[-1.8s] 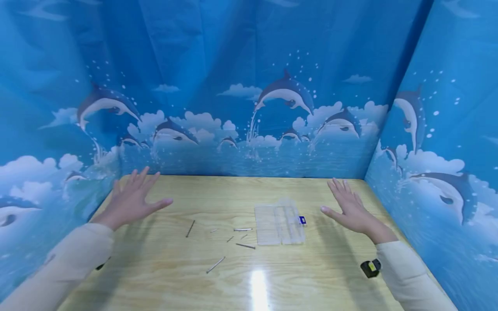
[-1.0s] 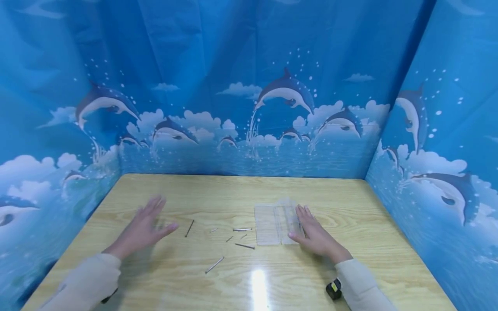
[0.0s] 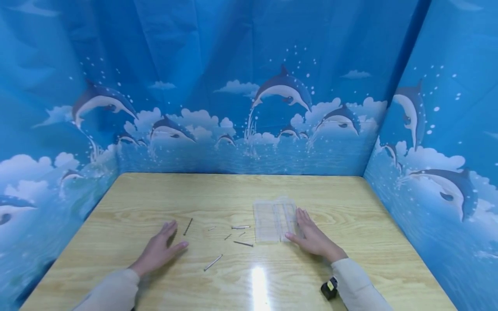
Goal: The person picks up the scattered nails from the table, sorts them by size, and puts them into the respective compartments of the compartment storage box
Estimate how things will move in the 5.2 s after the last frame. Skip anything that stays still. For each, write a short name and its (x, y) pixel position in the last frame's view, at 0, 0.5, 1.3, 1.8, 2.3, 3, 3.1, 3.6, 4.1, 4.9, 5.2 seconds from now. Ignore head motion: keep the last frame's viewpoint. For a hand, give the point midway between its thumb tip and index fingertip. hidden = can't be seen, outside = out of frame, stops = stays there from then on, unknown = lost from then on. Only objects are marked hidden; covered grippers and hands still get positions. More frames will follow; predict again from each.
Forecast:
long metal nail: (188, 226) (188, 226) (188, 226) (188, 226) (188, 226) (186, 224) (185, 224) (196, 216) (242, 212) (279, 213) (282, 216)
left hand: (181, 232) (182, 233) (184, 232) (184, 234) (186, 233) (181, 231) (179, 230) (191, 221) (240, 215) (279, 218) (283, 220)

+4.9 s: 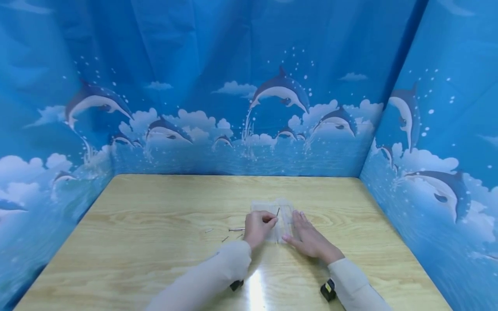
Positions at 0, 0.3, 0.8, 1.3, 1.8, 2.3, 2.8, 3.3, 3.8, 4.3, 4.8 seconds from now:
left hand: (277, 219) (280, 222) (281, 222) (281, 221) (276, 212) (248, 203) (231, 212) (227, 226) (228, 231) stops

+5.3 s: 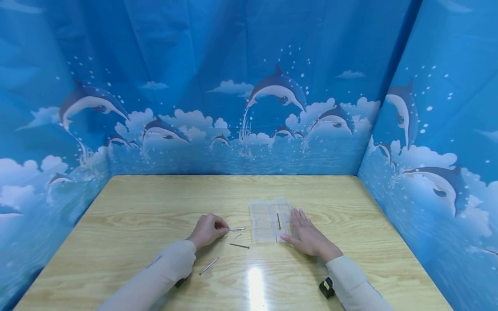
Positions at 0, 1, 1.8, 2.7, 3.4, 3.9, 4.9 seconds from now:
long metal nail: (237, 229) (231, 211) (255, 204) (273, 215) (278, 219) stops
left hand: (227, 231) (223, 213) (250, 206) (272, 216) (279, 222) (279, 222) (260, 214)

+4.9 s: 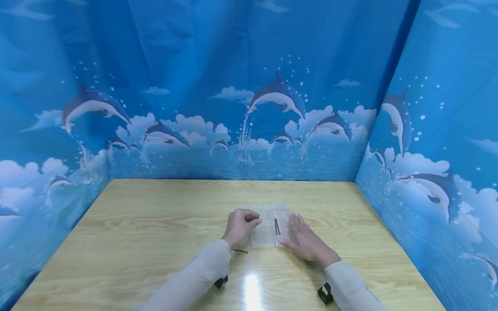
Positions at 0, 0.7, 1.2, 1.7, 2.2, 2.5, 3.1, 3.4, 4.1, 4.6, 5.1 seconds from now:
long metal nail: (208, 270) (208, 270) (208, 270) (208, 270) (209, 270) (209, 270) (209, 269) (210, 269) (209, 268) (217, 255) (231, 239)
left hand: (260, 218) (225, 228) (204, 257) (200, 276) (202, 277) (202, 278) (201, 277) (200, 277) (199, 272) (208, 261) (222, 245)

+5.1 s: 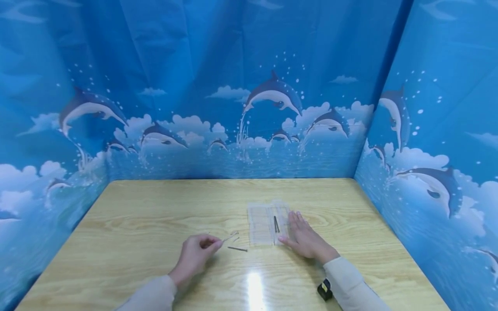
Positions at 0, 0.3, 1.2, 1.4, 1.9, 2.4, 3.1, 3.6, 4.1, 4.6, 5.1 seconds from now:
long metal nail: (229, 238) (241, 225) (267, 213) (270, 215) (275, 222) stops
left hand: (221, 244) (234, 232) (263, 219) (267, 219) (273, 225) (275, 225) (274, 225) (271, 220) (254, 217) (234, 234) (228, 248)

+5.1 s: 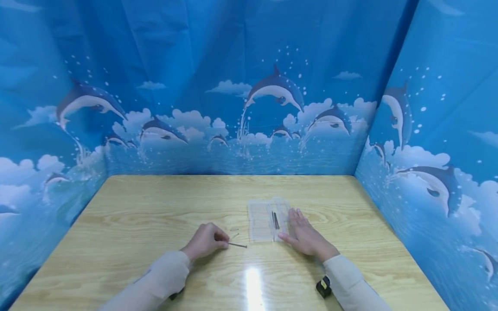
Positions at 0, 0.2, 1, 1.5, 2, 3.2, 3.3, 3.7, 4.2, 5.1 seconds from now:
long metal nail: (237, 245) (238, 245) (237, 245) (238, 245) (237, 237) (261, 211) (264, 210) (272, 211) (273, 212) (275, 215)
left hand: (228, 245) (229, 246) (230, 246) (229, 246) (228, 239) (253, 213) (256, 212) (267, 213) (269, 214) (276, 220)

